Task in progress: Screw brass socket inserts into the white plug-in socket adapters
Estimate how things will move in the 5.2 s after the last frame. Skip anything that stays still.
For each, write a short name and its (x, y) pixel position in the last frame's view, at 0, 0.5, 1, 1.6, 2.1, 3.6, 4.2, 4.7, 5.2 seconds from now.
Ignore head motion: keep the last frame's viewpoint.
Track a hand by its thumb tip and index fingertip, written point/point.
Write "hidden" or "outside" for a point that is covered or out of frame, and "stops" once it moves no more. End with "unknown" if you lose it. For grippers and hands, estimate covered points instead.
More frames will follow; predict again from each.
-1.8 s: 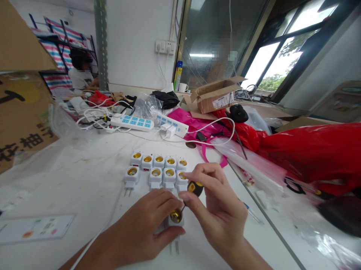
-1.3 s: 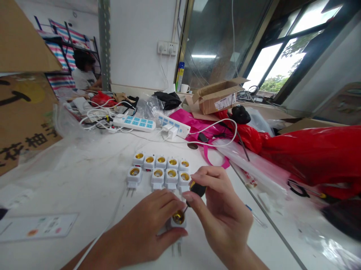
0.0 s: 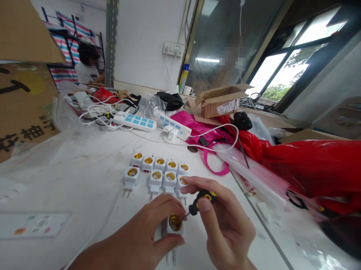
black and yellow screwdriver: (197, 205) (193, 209) (195, 210) (190, 216) (195, 209) (190, 206) (197, 208) (196, 210) (195, 205)
right hand: (202, 202)/(198, 185) (197, 213)/(196, 190) (199, 214)/(205, 196) (192, 223)/(191, 202) (193, 214)/(201, 198) (200, 207)/(192, 186) (188, 202)/(196, 190) (185, 211)/(201, 197) (196, 202)/(200, 180)

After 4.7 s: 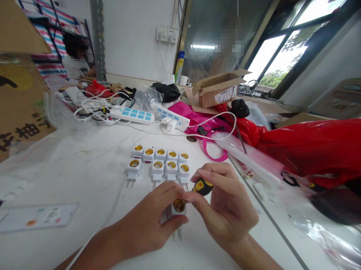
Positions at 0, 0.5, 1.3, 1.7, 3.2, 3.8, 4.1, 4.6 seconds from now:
black and yellow screwdriver: (198, 189) (196, 186) (195, 183) (198, 184) (202, 181) (201, 181) (200, 185) (203, 182)
left hand: (186, 218)/(189, 207) (185, 219)/(187, 205) (184, 219)/(184, 209) (184, 219)/(185, 210) (181, 213)/(186, 205) (181, 214)/(189, 204) (182, 215)/(190, 202) (179, 212)/(184, 207)
right hand: (187, 191)/(202, 176) (197, 183)/(201, 162) (198, 184)/(202, 160) (206, 183)/(206, 161) (200, 188)/(208, 165) (190, 187)/(203, 163) (187, 195)/(200, 168) (199, 184)/(201, 163)

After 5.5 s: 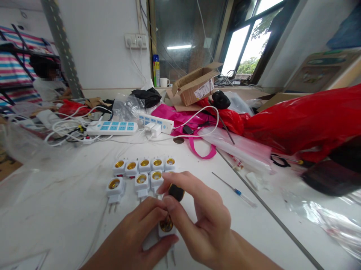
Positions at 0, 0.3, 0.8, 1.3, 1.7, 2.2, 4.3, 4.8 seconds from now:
black and yellow screwdriver: (174, 197) (180, 198) (179, 197) (183, 192) (191, 186) (212, 181) hidden (192, 199)
white plug-in socket adapter: (166, 229) (167, 228) (167, 230) (167, 230) (166, 225) (160, 211) hidden hidden
threaded brass socket insert: (166, 224) (167, 223) (167, 225) (166, 226) (166, 221) (160, 211) hidden hidden
left hand: (169, 229)/(173, 221) (172, 235)/(170, 230) (173, 236)/(168, 234) (170, 236)/(169, 227) (168, 229)/(169, 222) (158, 216)/(162, 219) unknown
right hand: (170, 206)/(165, 176) (182, 199)/(178, 165) (181, 200)/(177, 171) (185, 191)/(182, 166) (197, 179)/(193, 160) (213, 143)/(206, 153) unknown

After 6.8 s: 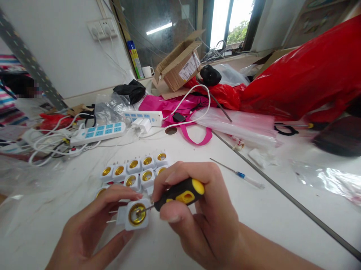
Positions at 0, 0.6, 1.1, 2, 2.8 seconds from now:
black and yellow screwdriver: (171, 198) (177, 186) (157, 209) (164, 203) (168, 196)
white plug-in socket adapter: (133, 215) (148, 224) (149, 224) (147, 221) (151, 217)
threaded brass socket insert: (137, 214) (152, 219) (153, 221) (149, 220) (151, 216)
left hand: (135, 221)/(132, 198) (141, 233)/(147, 205) (140, 231)/(146, 213) (140, 231)/(150, 230) (146, 224)/(151, 222)
right hand: (154, 218)/(167, 190) (173, 179)/(177, 169) (143, 233)/(150, 202) (171, 199)/(167, 178) (164, 223)/(152, 203)

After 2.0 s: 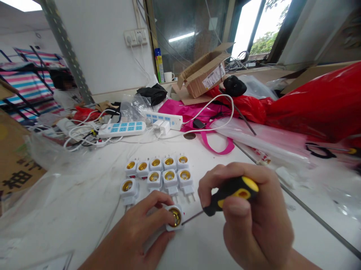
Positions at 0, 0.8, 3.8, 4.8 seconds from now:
black and yellow screwdriver: (220, 201) (192, 199) (189, 239) (200, 215)
white plug-in socket adapter: (173, 218) (176, 215) (176, 199) (175, 199)
left hand: (165, 227)/(177, 228) (173, 221)/(178, 221) (166, 173)/(175, 166) (171, 191)/(169, 190)
right hand: (230, 198)/(219, 180) (187, 225)/(176, 202) (177, 240)/(177, 226) (192, 205)/(165, 208)

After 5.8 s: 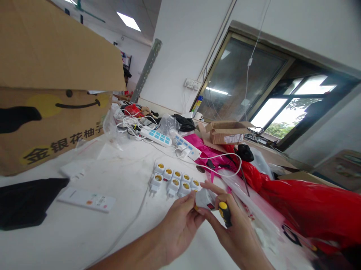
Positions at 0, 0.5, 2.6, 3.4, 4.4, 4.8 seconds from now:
black and yellow screwdriver: (226, 218) (233, 222) hidden (233, 232) (238, 232) (237, 229)
white plug-in socket adapter: (205, 199) (211, 204) (214, 210) (207, 211) (223, 209) (220, 216)
threaded brass socket insert: (197, 205) (197, 211) (201, 222) (197, 218) (193, 218) (192, 220)
left hand: (199, 189)/(204, 192) (200, 201)/(198, 199) (204, 207)/(211, 206) (204, 204)/(205, 203) (195, 207)/(204, 209) (199, 210)/(205, 207)

